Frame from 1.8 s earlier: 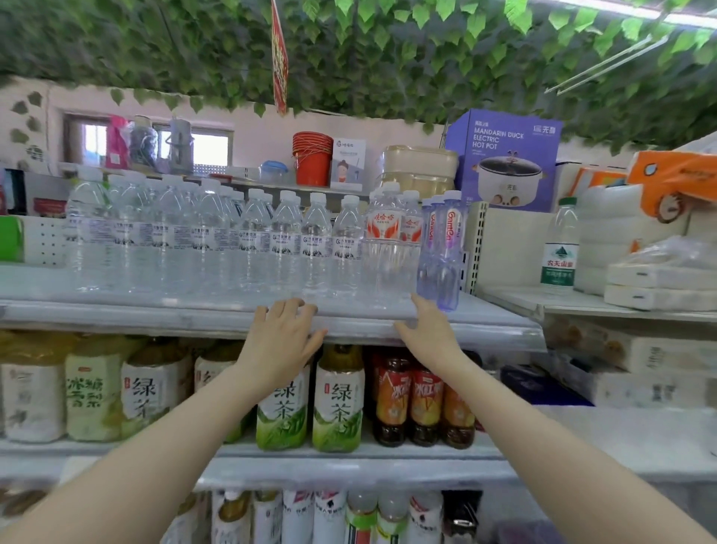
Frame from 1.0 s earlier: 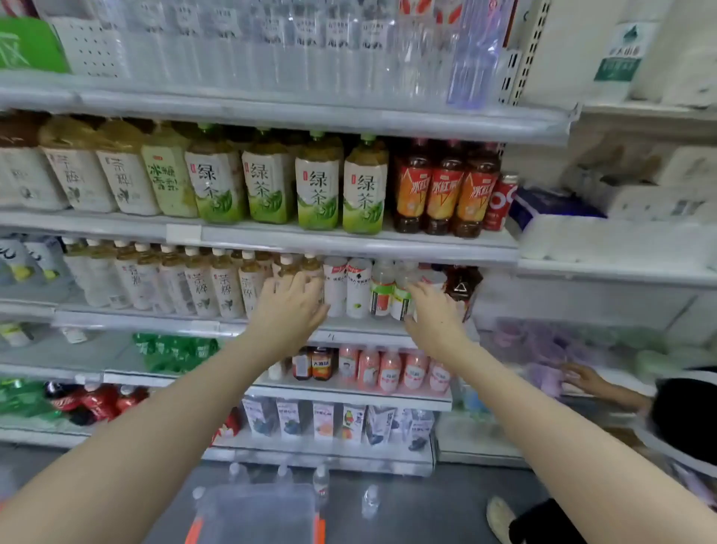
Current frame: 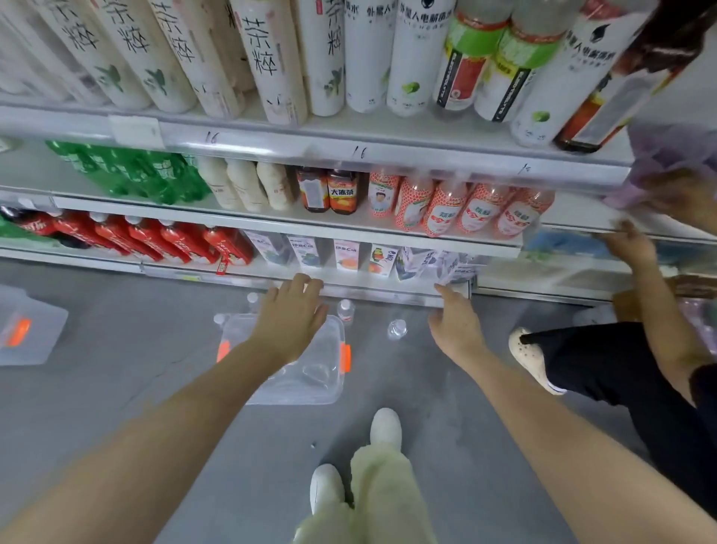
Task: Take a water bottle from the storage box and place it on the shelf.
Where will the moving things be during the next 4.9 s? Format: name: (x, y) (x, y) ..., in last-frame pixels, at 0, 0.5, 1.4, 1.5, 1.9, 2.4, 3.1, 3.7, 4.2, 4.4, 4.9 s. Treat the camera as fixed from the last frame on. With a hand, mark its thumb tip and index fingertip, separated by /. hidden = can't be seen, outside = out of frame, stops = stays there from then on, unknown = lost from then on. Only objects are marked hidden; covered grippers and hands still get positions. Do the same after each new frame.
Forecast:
red-label water bottle: (346, 312) (346, 312) (350, 312) (351, 313) (361, 304) (364, 259) outside hidden hidden hidden hidden
white-label water bottle: (397, 329) (397, 329) (393, 327) (392, 326) (394, 321) (419, 282) (519, 75) hidden hidden hidden hidden
left hand: (319, 304)/(313, 287) (333, 311)/(328, 300) (348, 312)/(345, 304) (352, 313)/(347, 305) (360, 304)/(355, 294) (371, 251)/(361, 236) outside unknown
right hand: (438, 313)/(438, 283) (416, 344)/(418, 327) (394, 328)/(400, 322) (393, 327)/(398, 322) (395, 322)/(402, 317) (426, 273)/(434, 267) outside unknown

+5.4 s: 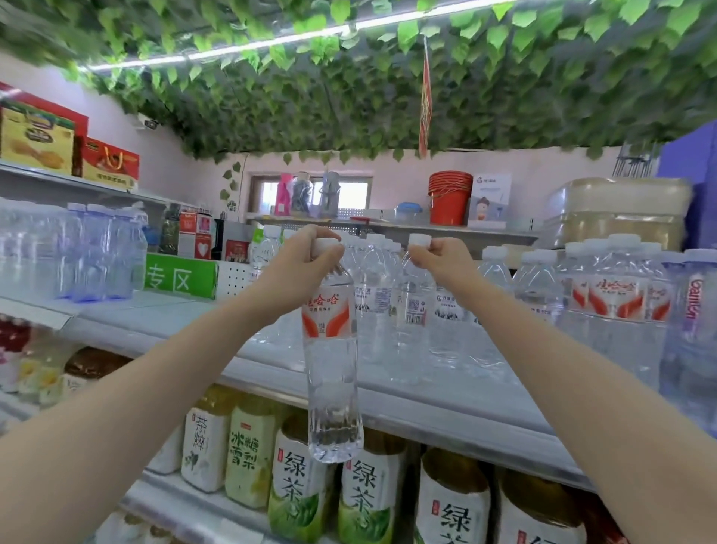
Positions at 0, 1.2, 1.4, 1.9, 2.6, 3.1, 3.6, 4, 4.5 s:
red-label water bottle: (330, 351) (323, 398) (321, 406) (316, 405) (317, 401) (302, 402) (374, 399) (491, 433) (714, 342)
left hand: (342, 240)/(341, 234) (331, 290)/(332, 276) (335, 295)/(335, 281) (331, 295)/(330, 282) (325, 292)/(327, 281) (299, 280)/(294, 255) (304, 277)/(306, 276) (431, 302)/(426, 294) (558, 413)/(542, 377)
right hand: (407, 246)/(416, 262) (391, 339)/(429, 299) (390, 338)/(432, 305) (389, 348)/(427, 317) (380, 342)/(438, 307) (388, 344)/(430, 310) (382, 462)/(402, 387) outside/(519, 457) (675, 412)/(704, 375)

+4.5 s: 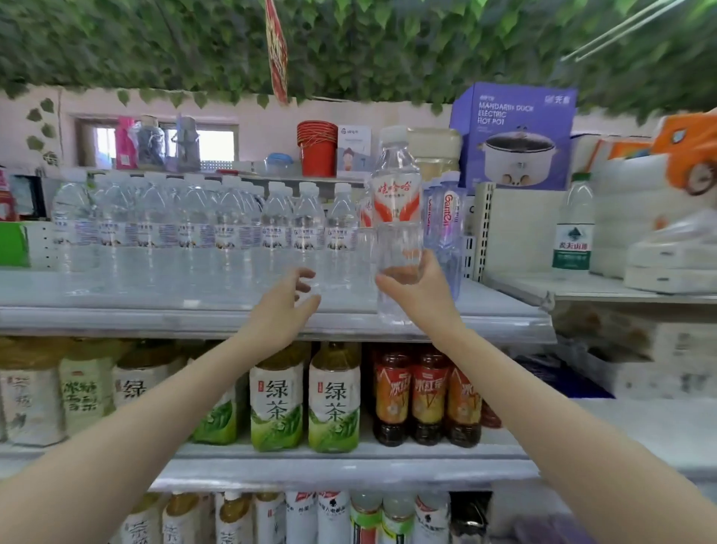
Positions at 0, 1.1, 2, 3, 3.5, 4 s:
red-label water bottle: (397, 228) (421, 232) (416, 232) stops
left hand: (321, 291)/(317, 271) (350, 324)/(340, 295) (348, 326)/(335, 303) (346, 325)/(335, 301) (343, 333)/(336, 303) (342, 326)/(336, 286)
right hand: (375, 273)/(399, 251) (394, 272)/(415, 254) (406, 277)/(421, 264) (373, 277)/(433, 254) (382, 279)/(431, 256) (405, 294)/(423, 269)

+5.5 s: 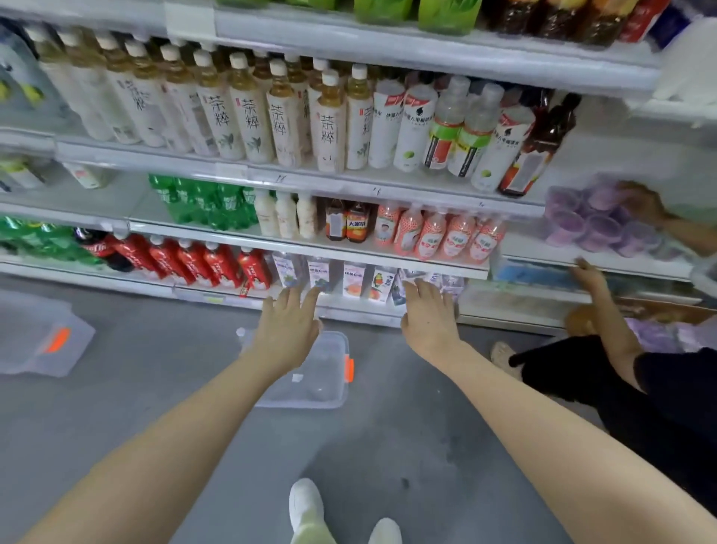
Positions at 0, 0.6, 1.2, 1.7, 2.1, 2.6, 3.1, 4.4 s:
white-label water bottle: hidden (314, 326) (314, 326) (314, 326) (314, 326) (310, 325) (303, 313) (281, 124)
white-label water bottle: hidden (273, 321) (273, 321) (273, 321) (273, 321) (275, 320) (268, 309) (177, 74)
left hand: (304, 336)/(307, 298) (253, 329)/(255, 306) (251, 308)/(252, 297) (262, 315)/(267, 306) (269, 322)/(273, 311) (268, 319)/(270, 316) (262, 306)/(262, 301) (173, 24)/outside
right hand: (412, 314)/(409, 278) (342, 330)/(341, 314) (322, 319)/(326, 309) (311, 324)/(315, 318) (310, 327)/(316, 318) (310, 322)/(314, 318) (302, 309)/(308, 305) (270, 74)/(291, 73)

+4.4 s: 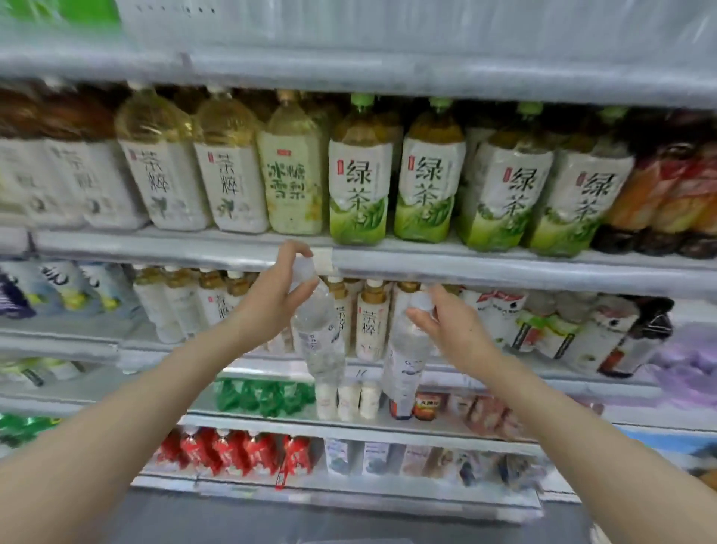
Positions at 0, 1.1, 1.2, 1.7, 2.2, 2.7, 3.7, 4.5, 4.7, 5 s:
white-label water bottle: (409, 350) outside outside outside outside outside outside outside stops
white-label water bottle: (317, 323) outside outside outside outside outside outside outside outside outside
left hand: (318, 276)/(311, 259) outside outside outside outside outside outside outside outside (524, 25)/outside
right hand: (405, 307)/(421, 299) outside outside outside outside outside outside (580, 19)/outside outside outside

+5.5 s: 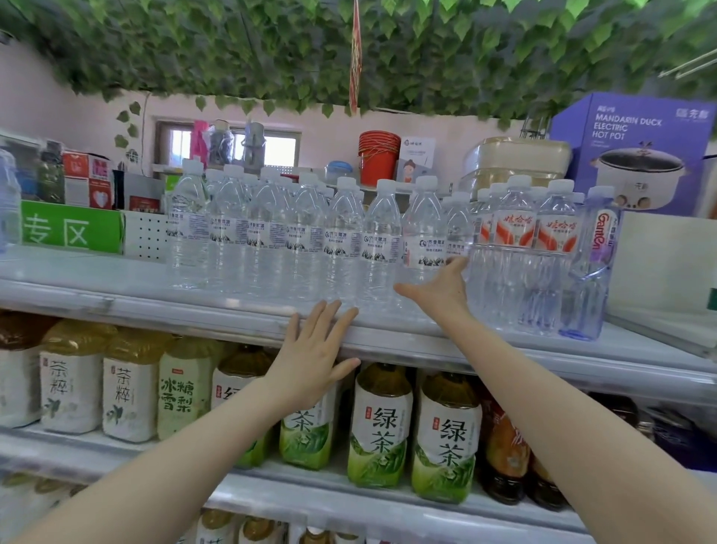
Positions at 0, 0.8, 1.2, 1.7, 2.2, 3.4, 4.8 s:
left hand: (358, 357)/(352, 310) (364, 357)/(350, 311) (359, 343)/(354, 304) (361, 338)/(354, 301) (297, 409)/(299, 356) outside outside
right hand: (397, 282)/(446, 259) (409, 302)/(449, 266) (401, 294)/(440, 265) (408, 295)/(438, 266) (388, 399)/(395, 354) outside outside

